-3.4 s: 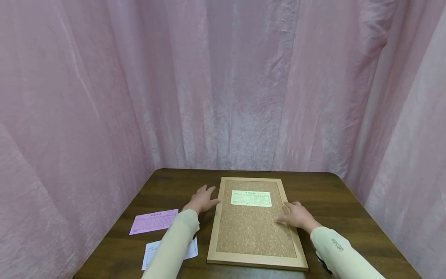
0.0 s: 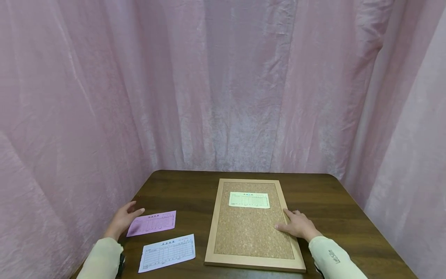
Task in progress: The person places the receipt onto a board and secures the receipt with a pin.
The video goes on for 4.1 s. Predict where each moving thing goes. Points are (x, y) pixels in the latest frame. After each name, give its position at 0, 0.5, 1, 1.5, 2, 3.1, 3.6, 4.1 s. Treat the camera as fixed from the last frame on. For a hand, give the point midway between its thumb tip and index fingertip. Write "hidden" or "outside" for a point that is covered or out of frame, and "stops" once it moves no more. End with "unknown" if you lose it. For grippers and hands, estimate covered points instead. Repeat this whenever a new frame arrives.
left hand: (138, 205) (134, 209) (131, 214) (129, 217) (128, 221) (132, 225) (133, 221) (133, 220)

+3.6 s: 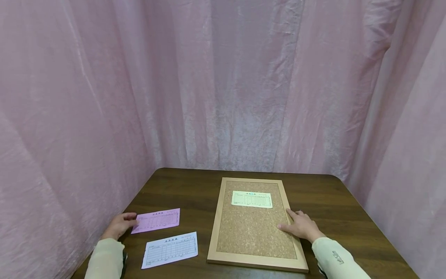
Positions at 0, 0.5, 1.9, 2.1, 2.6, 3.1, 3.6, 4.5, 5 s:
pink paper receipt: (156, 220) (156, 220) (156, 218) (155, 218) (156, 213) (163, 202) (171, 198) (189, 189) (203, 188)
left hand: (136, 218) (136, 216) (137, 221) (135, 219) (136, 213) (143, 203) (151, 198) (171, 189) (185, 188)

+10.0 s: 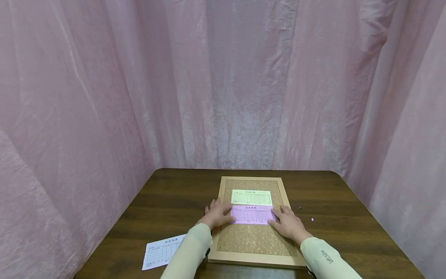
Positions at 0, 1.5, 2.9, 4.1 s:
right hand: (268, 215) (268, 215) (272, 215) (289, 193)

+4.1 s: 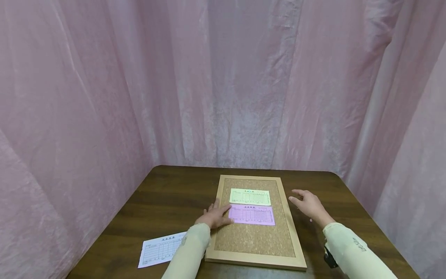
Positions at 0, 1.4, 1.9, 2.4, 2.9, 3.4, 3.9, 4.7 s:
right hand: (288, 194) (301, 198) (300, 201) (299, 202) (298, 204) (296, 206) stops

